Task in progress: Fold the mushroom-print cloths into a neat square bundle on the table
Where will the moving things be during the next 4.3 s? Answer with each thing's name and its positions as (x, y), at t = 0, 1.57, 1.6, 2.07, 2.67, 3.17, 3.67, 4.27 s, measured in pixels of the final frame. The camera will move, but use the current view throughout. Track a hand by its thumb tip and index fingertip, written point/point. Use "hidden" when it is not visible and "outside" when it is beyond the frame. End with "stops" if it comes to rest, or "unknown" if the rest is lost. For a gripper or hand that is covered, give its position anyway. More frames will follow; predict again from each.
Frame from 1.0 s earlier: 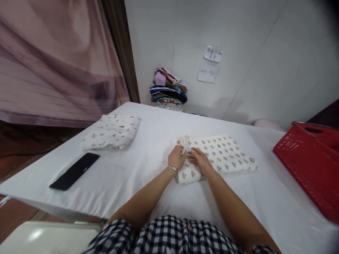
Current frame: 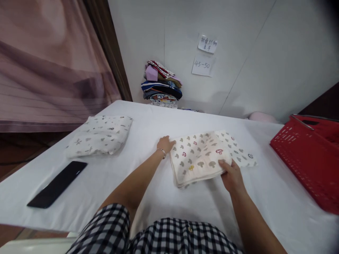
cream mushroom-print cloth: (208, 156) (210, 89) (211, 86) (197, 150) (198, 154) (194, 142) stops
left hand: (174, 141)/(170, 138) (152, 21)/(144, 4) (150, 18)/outside (149, 164)/(149, 160) (140, 154)/(143, 149) (167, 126)/(167, 124) (167, 121)/(166, 124) (172, 123)/(172, 119)
right hand: (219, 161)/(219, 153) (323, 70)/(306, 71) (327, 68)/(309, 70) (249, 179)/(248, 176) (260, 176)/(268, 164) (227, 136)/(228, 134) (230, 135)/(232, 139) (225, 135)/(224, 132)

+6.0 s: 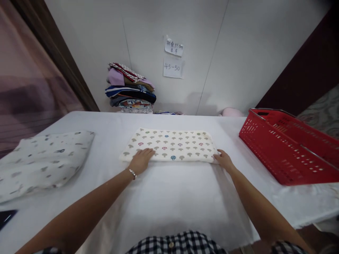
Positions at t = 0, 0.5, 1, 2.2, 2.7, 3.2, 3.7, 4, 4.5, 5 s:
cream mushroom-print cloth: (172, 145) (178, 162) (178, 162) (175, 160) (172, 162) (173, 160) (174, 163) (176, 163) (179, 162) (170, 161)
left hand: (144, 160)/(155, 152) (142, 186)/(149, 174) (121, 178)/(121, 181) (121, 181)/(121, 180) (118, 184)/(120, 191) (119, 189)/(121, 184) (118, 190)/(120, 180) (117, 188)/(118, 179) (146, 159)/(144, 151) (144, 158)/(141, 150)
right hand: (215, 154)/(218, 150) (223, 166)/(223, 160) (206, 171)/(206, 163) (139, 143)/(138, 142) (136, 144)/(135, 146) (135, 145)/(135, 144) (128, 161)/(131, 152) (129, 162)/(131, 152) (156, 161)/(156, 151) (200, 148)/(201, 141)

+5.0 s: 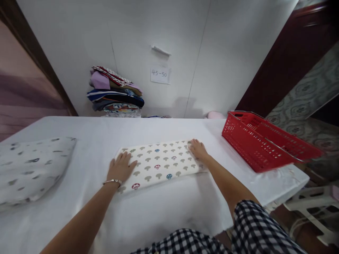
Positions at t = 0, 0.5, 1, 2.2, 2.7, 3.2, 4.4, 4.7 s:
left hand: (135, 161)/(131, 154) (135, 161)/(130, 154) (140, 162)/(134, 154) (154, 189)/(157, 176) (146, 184)/(154, 178) (143, 165)/(140, 157) (147, 147)/(146, 147) (147, 146)/(146, 148)
right hand: (189, 147)/(189, 142) (197, 144)/(196, 141) (213, 164)/(213, 160) (211, 166)/(212, 156) (214, 168)/(211, 160) (195, 155)/(193, 147) (190, 142)/(189, 142) (190, 141)/(189, 142)

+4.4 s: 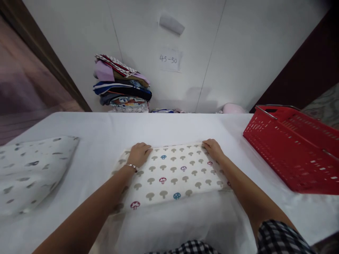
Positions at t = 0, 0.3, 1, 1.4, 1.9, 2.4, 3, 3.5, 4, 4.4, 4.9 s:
left hand: (151, 149)/(152, 148) (151, 149)/(151, 150) (150, 151)/(146, 156) (152, 146)/(150, 150) (152, 147)/(152, 149) (153, 149)/(151, 150) (154, 149)/(152, 149) (154, 148)/(153, 149) (154, 148)/(153, 148) (154, 148)/(152, 149) (177, 156)/(177, 149)
right hand: (203, 144)/(201, 143) (203, 144)/(201, 144) (206, 149)/(205, 152) (201, 145)/(202, 148) (204, 144)/(208, 147) (214, 144)/(211, 148) (212, 142)/(210, 143) (205, 145)/(204, 139) (209, 145)/(211, 147) (208, 145)/(210, 146) (216, 142)/(215, 143)

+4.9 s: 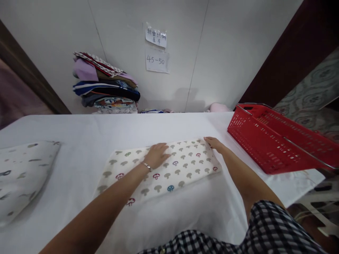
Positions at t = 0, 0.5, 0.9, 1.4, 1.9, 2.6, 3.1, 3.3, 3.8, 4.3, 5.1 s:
cream mushroom-print cloth: (162, 169) (160, 168) (159, 168) (157, 168) (164, 167) (168, 167) (169, 167) (169, 168) (168, 168) (167, 165) (171, 175)
left hand: (168, 154)/(168, 147) (184, 158)/(182, 149) unknown
right hand: (204, 138)/(203, 140) (210, 155)/(209, 149) (206, 152)/(205, 143) (191, 146)/(194, 139) (191, 147)/(193, 140) (178, 155)/(180, 146) unknown

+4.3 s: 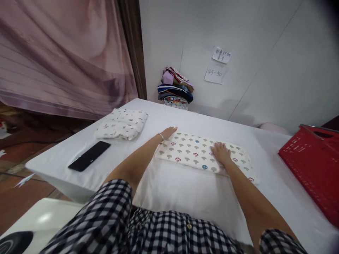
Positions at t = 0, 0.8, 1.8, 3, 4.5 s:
right hand: (211, 148)/(213, 144) (187, 165)/(189, 154) (185, 167)/(187, 156) stops

